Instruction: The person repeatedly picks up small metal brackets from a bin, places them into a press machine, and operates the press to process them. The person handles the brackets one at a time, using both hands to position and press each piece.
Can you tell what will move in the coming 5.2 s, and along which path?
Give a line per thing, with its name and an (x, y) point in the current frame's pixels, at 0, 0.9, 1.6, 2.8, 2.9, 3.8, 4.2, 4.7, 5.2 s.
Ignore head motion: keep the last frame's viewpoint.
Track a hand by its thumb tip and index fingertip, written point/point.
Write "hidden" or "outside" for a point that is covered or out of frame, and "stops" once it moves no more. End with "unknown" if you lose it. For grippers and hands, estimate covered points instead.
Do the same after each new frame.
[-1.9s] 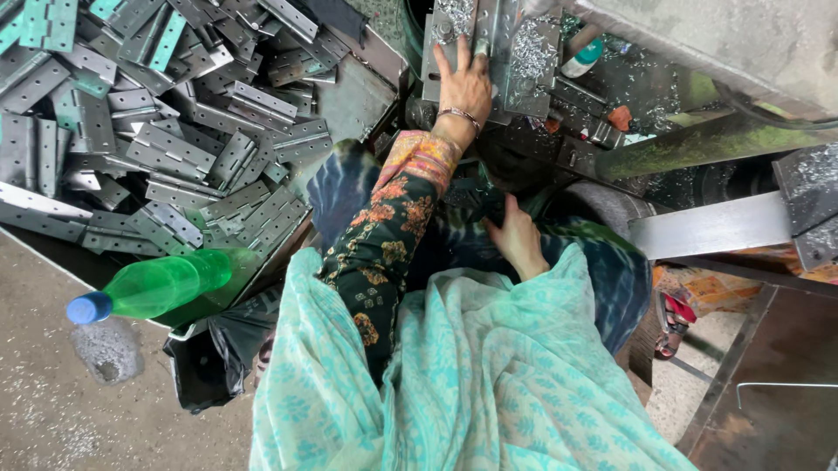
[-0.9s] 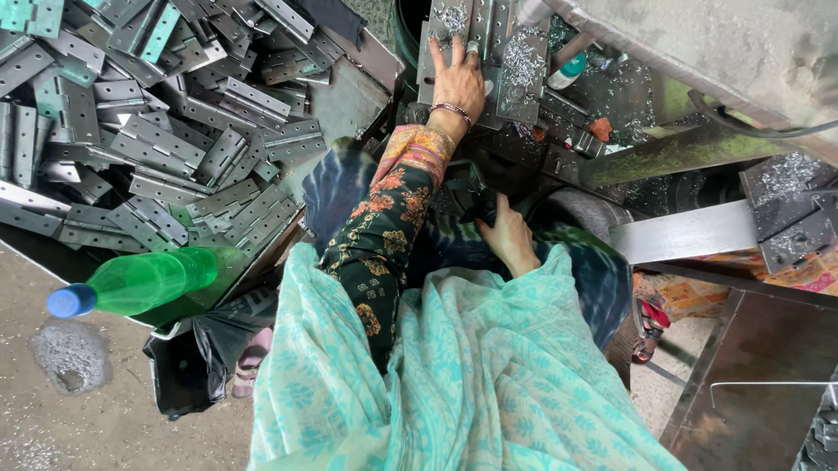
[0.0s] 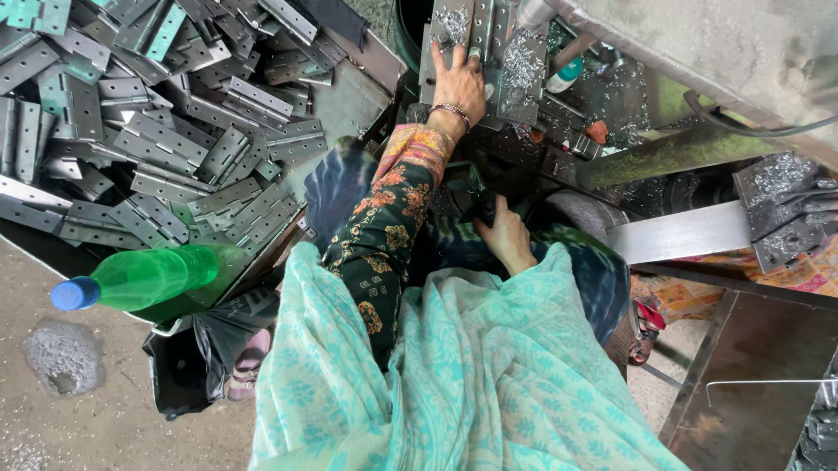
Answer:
steel hinge with holes: hidden hidden hidden (252, 173) (257, 182) (290, 96) (488, 100) (478, 90) (478, 83)
metal crank lever with wrapped grip: (481, 203) (479, 206) (480, 204) (480, 185) (479, 185) (479, 188) stops
left hand: (481, 89)/(471, 78) (481, 84)/(474, 74) (479, 84)/(471, 79) (283, 180)/(274, 170) (270, 193)/(262, 180) (294, 118)/(299, 92) (481, 118)/(510, 95) (466, 126)/(465, 103) (468, 112)/(463, 103)

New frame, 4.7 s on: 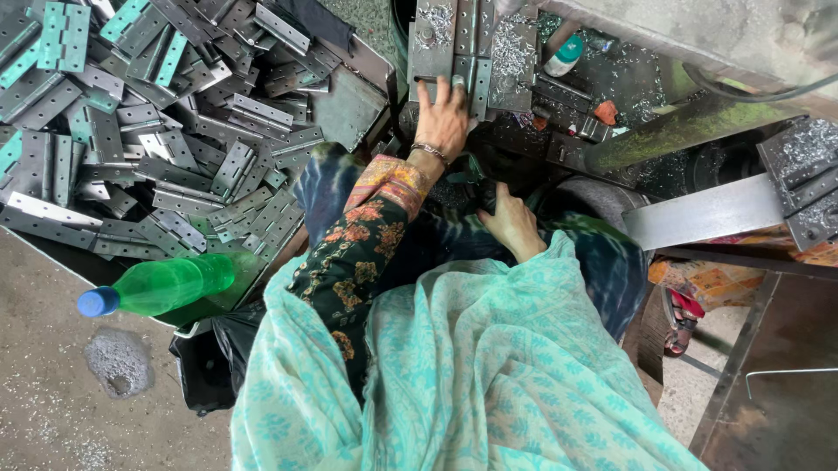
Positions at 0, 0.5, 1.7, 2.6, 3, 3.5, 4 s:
steel hinge with holes: (471, 86) (472, 79) (467, 46) (463, 34) stops
metal crank lever with wrapped grip: (482, 190) (480, 191) (481, 198) (466, 207) (477, 207) (469, 206) (468, 205)
left hand: (463, 124)/(460, 101) (465, 109)/(459, 100) (466, 99)/(464, 90) (463, 74)/(460, 65) (463, 92)/(459, 70) (467, 74)/(458, 55) (464, 77)/(460, 60)
right hand: (479, 214)/(501, 185) (478, 215)/(501, 187) (479, 220)/(500, 197) (462, 223)/(483, 199) (471, 221)/(490, 196) (464, 221)/(483, 198) (463, 221)/(484, 196)

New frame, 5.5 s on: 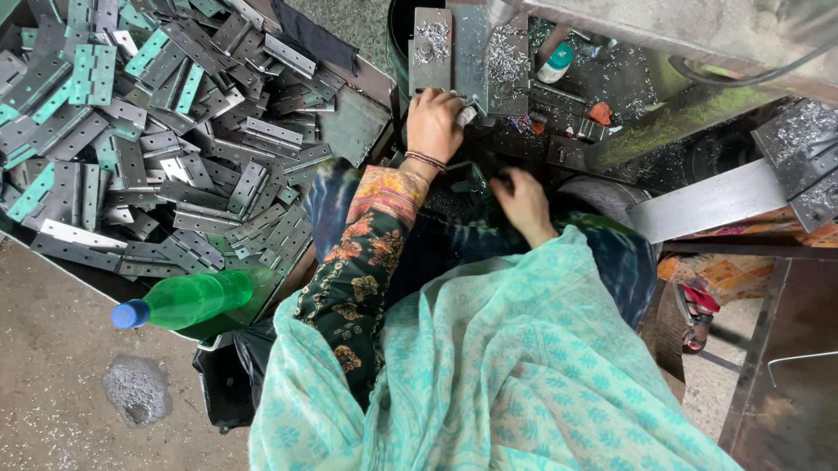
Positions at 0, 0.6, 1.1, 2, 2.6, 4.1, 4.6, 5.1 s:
steel hinge with holes: (461, 107) (469, 115) (468, 83) (466, 60) (467, 50) hidden hidden (463, 30)
steel hinge with holes: hidden hidden hidden hidden hidden hidden (262, 217) (277, 205)
metal crank lever with wrapped grip: (482, 183) (477, 186) (486, 193) (480, 215) (483, 215) (483, 198) (477, 192) (475, 186)
left hand: (455, 120)/(459, 106) (462, 104)/(458, 90) (470, 116)/(464, 106) (468, 100)/(463, 97) (462, 93)/(463, 83) (346, 121)/(334, 111) (289, 221)/(289, 211) (280, 211)/(271, 185)
right hand: (493, 184)/(502, 174) (494, 144)/(495, 118) (489, 213)/(503, 182) (474, 229)/(495, 204) (476, 230)/(498, 205) (477, 219)/(497, 200) (472, 217)/(492, 203) (470, 212)/(490, 192)

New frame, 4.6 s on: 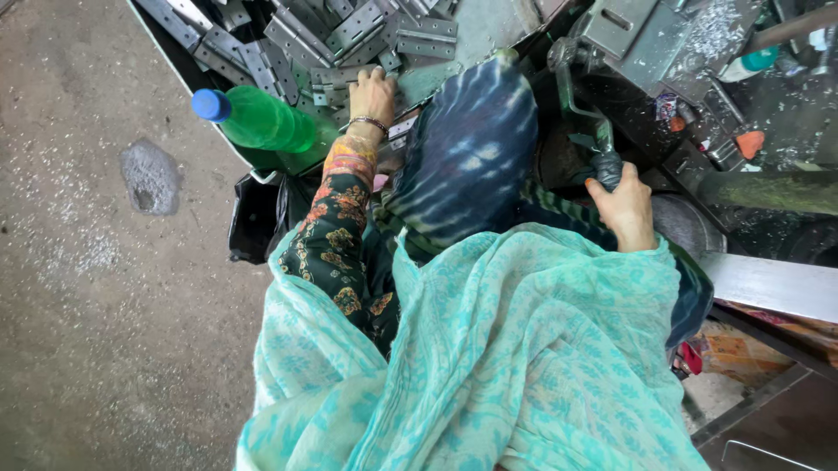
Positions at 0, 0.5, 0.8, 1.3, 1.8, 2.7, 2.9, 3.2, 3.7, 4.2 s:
steel hinge with holes: (369, 79) (394, 72) outside (639, 101) (638, 93) (671, 37) (688, 35) (724, 67) (818, 95) (818, 95)
metal crank lever with wrapped grip: (605, 157) (602, 150) (605, 148) hidden hidden hidden hidden (608, 136) stops
left hand: (384, 97)/(388, 86) (383, 82)/(387, 48) outside (623, 83)/(633, 44) (617, 88)/(625, 43) (607, 59)/(617, 29) (606, 62)/(622, 37) (629, 76)/(640, 67) (612, 284)/(626, 266) (623, 345)/(650, 302)
right hand: (587, 180)/(613, 176) (584, 174)/(614, 163) (590, 171)/(622, 155) (641, 132)/(643, 112) (622, 117)/(636, 101) (607, 96)/(646, 41) (615, 107)/(658, 57) (619, 173)/(644, 147) (669, 292)/(682, 275) (691, 295)/(665, 302)

